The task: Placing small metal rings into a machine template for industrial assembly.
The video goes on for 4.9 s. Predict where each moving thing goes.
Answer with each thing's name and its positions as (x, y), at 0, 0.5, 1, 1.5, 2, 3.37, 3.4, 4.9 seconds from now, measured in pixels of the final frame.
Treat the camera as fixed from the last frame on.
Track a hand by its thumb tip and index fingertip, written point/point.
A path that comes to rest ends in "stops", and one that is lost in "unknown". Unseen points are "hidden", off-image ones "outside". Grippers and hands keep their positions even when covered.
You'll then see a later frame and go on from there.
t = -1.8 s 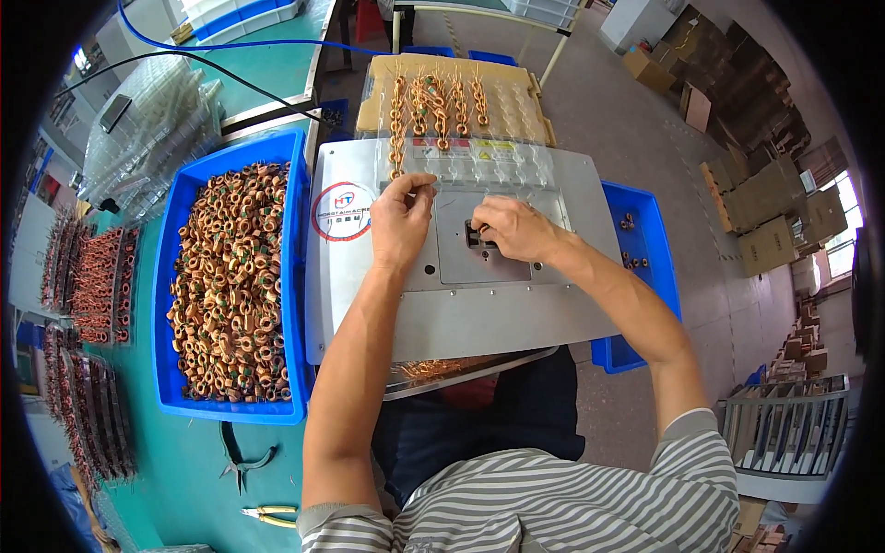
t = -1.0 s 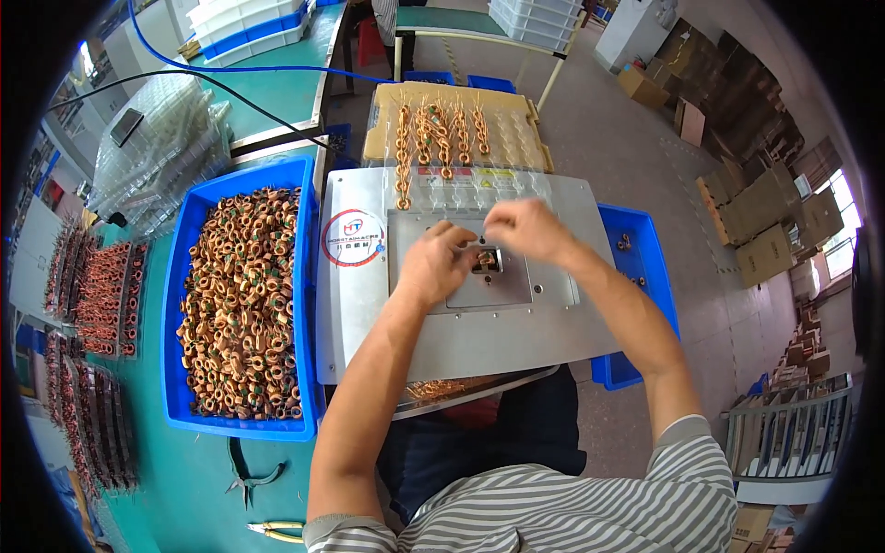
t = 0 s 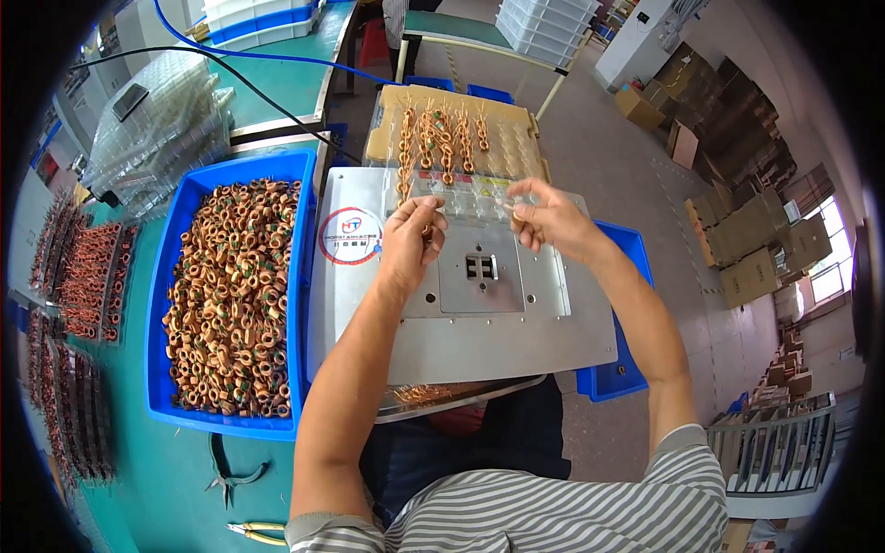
copper-wound ring coil: (519, 223) (498, 257) (483, 251) (473, 250) (466, 253) (409, 250) (410, 251) hidden
left hand: (431, 199)/(441, 203) (423, 202)/(430, 206) (416, 203)/(421, 208) unknown
right hand: (516, 203)/(511, 202) (494, 256)/(491, 243) (484, 254)/(482, 246) (475, 254)/(471, 245) (471, 258)/(465, 251) (419, 256)/(417, 253) (419, 256)/(417, 253) (394, 117)/(400, 116)

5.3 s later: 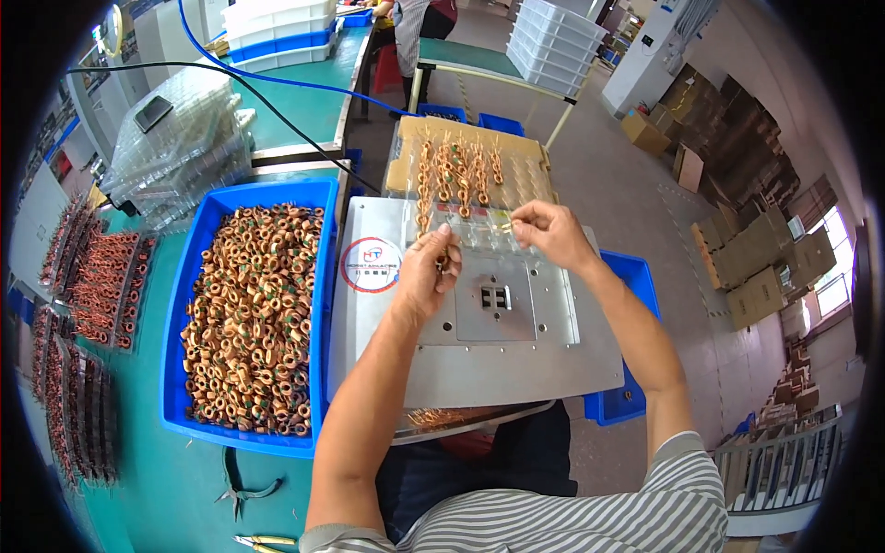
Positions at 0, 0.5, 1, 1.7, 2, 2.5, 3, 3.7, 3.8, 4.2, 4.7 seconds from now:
copper-wound ring coil: (517, 225) (524, 280) (520, 287) (494, 299) (496, 300) (494, 301) (495, 296) hidden hidden hidden hidden
copper-wound ring coil: hidden hidden hidden hidden hidden hidden (469, 186) (545, 182) (546, 195) (559, 231) (530, 283)
copper-wound ring coil: hidden hidden hidden hidden hidden hidden hidden (533, 199) (535, 218) (520, 254) (520, 254)
handful of copper ring coils: (442, 261) (446, 266) (446, 268) (450, 269) (451, 270) hidden hidden (464, 269) stops
right hand: (516, 224)/(514, 221) (525, 278)/(525, 276) (521, 283)/(520, 281) (500, 300)/(497, 297) (503, 303)/(499, 299) (488, 244)/(488, 238) (470, 183)/(476, 184) (546, 184)/(546, 178) (545, 195)/(547, 188) (551, 233)/(549, 227) (531, 287)/(532, 280)

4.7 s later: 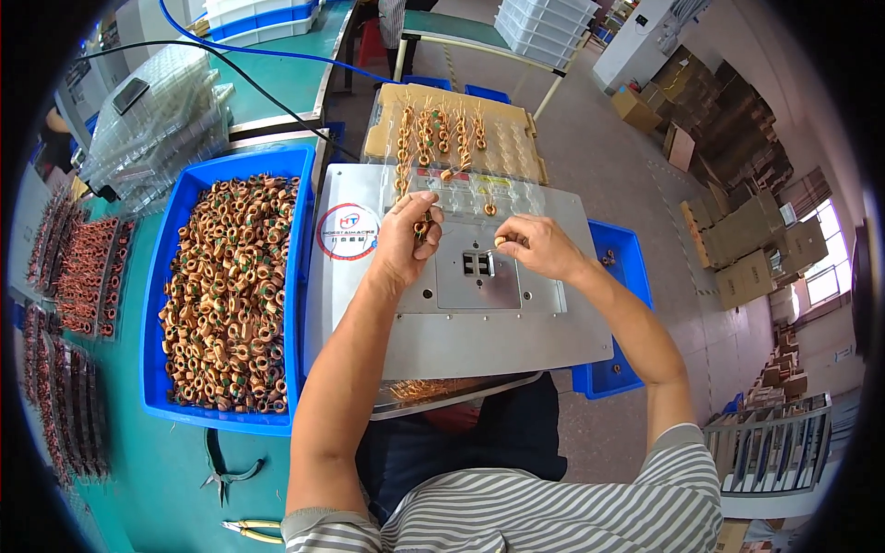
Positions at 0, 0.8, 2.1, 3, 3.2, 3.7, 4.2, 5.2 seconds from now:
copper-wound ring coil: (502, 242) (478, 261) (518, 263) hidden hidden hidden hidden hidden
copper-wound ring coil: (489, 209) (489, 209) (528, 205) hidden hidden hidden (523, 251) (503, 244)
left hand: (430, 194)/(433, 198) (430, 198)/(433, 200) (518, 268)/(511, 259) (379, 226)/(379, 207) (360, 219)/(346, 202) (409, 218)/(414, 211) (439, 198)/(445, 201) (432, 201)/(436, 203)
right hand: (504, 246)/(504, 238) (483, 262)/(483, 257) (525, 206)/(535, 206) (497, 216)/(498, 217) (519, 240)/(512, 239) (536, 281)/(531, 274) (517, 256)/(517, 246) (502, 247)/(500, 240)

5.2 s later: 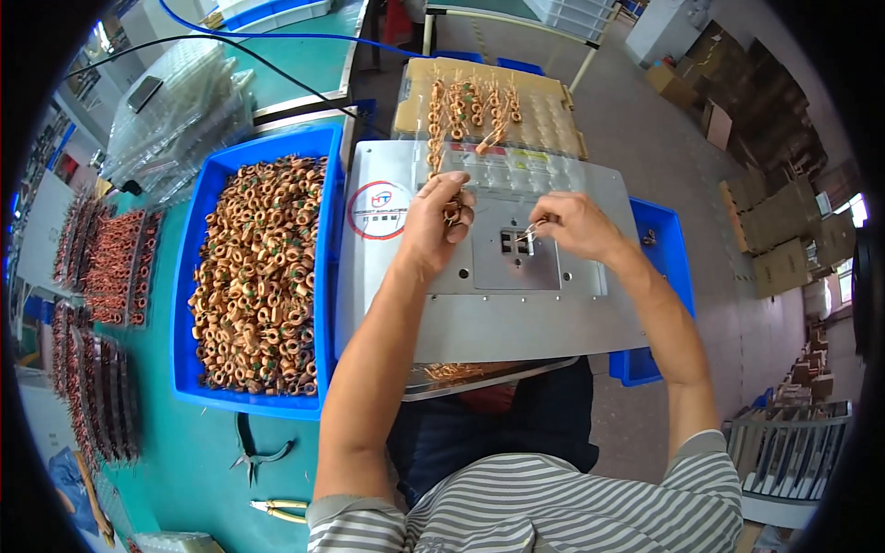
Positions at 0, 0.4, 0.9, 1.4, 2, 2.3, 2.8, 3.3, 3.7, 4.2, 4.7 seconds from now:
copper-wound ring coil: (541, 225) (560, 224) (537, 240) (541, 246) (548, 238) hidden hidden hidden hidden hidden hidden
copper-wound ring coil: (483, 148) (483, 148) (483, 148) (483, 148) (510, 145) (500, 144) (555, 198) (561, 215) (564, 222) (562, 230) (550, 233)
handful of copper ring coils: (452, 212) (486, 213) (483, 209) (503, 210) (497, 205) (494, 202) stops
left hand: (458, 177)/(464, 178) (483, 173)/(489, 177) (489, 175)/(494, 178) (507, 179)/(509, 194) (541, 238)/(531, 228) (542, 242)/(531, 237) (487, 170)/(495, 171) stops
right hand: (540, 229)/(538, 221) (559, 226)/(559, 218) (544, 238)/(540, 234) (549, 242)/(546, 239) (521, 145)/(512, 141) (506, 148)/(504, 140) (547, 181)/(544, 179) (558, 213)/(553, 206) (562, 211)/(560, 207) (564, 217)/(563, 214) (547, 234)/(548, 228)

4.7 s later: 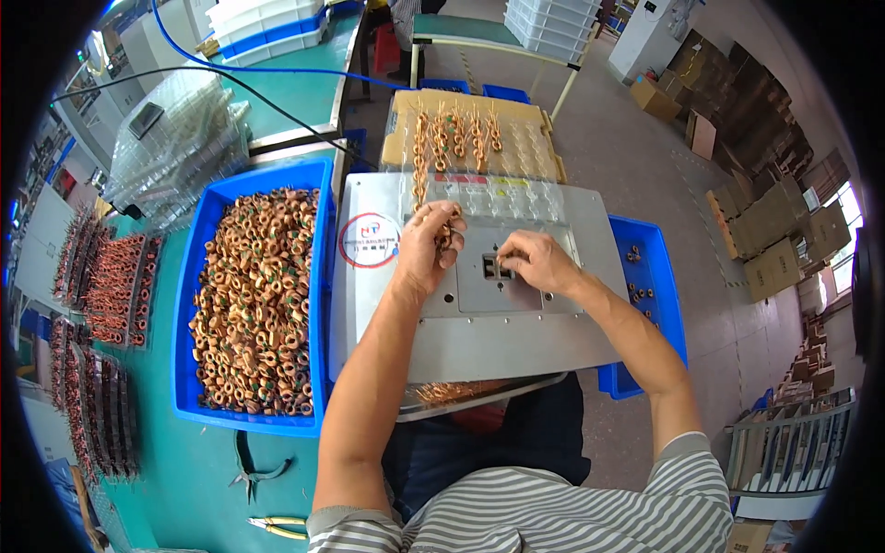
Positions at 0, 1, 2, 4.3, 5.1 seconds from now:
copper-wound ring coil: hidden hidden (476, 159) (483, 246) (514, 253)
left hand: (448, 205)/(453, 208) (434, 208)/(447, 212) (441, 207)/(462, 218) (486, 240)/(477, 234) (463, 219)/(463, 224)
right hand: (506, 262)/(507, 256) (501, 274)/(503, 268) (474, 165)/(482, 162) (482, 250)/(487, 246) (516, 253)/(513, 244)

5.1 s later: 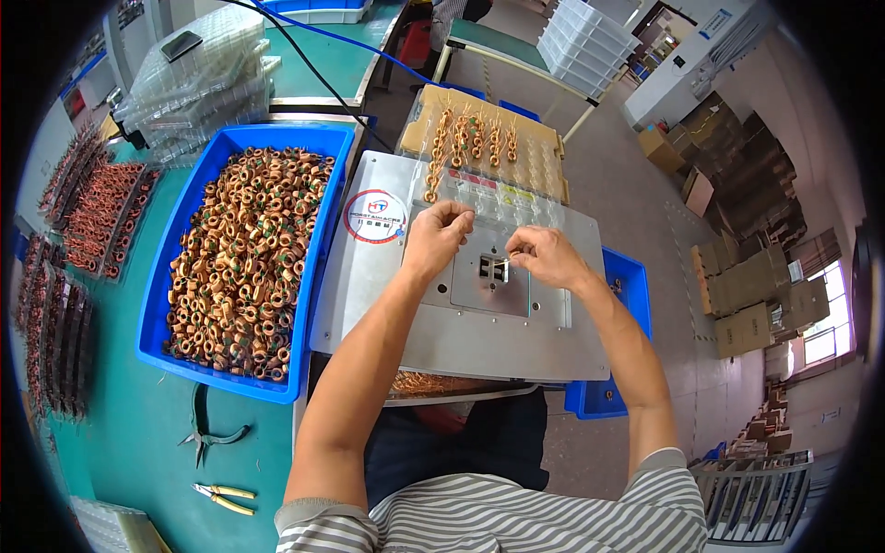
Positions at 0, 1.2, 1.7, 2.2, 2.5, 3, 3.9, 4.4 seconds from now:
copper-wound ring coil: (513, 257) (494, 271) (490, 227) (478, 222) (474, 214) stops
copper-wound ring coil: hidden hidden (511, 153) (529, 177) (526, 234) (509, 256) (485, 268) (500, 261)
left hand: (472, 214)/(470, 219) (492, 255)/(488, 247) (492, 237)/(494, 230) (482, 223)/(483, 211) (477, 215)/(479, 207) (474, 213)/(476, 205) (472, 218)/(473, 208) (463, 212)/(469, 206)
right hand: (514, 258)/(513, 249) (517, 210)/(516, 207) (508, 154)/(513, 155) (529, 164)/(528, 164) (520, 235)/(523, 227) (509, 260)/(510, 250) (494, 273)/(490, 266) (497, 261)/(498, 254)

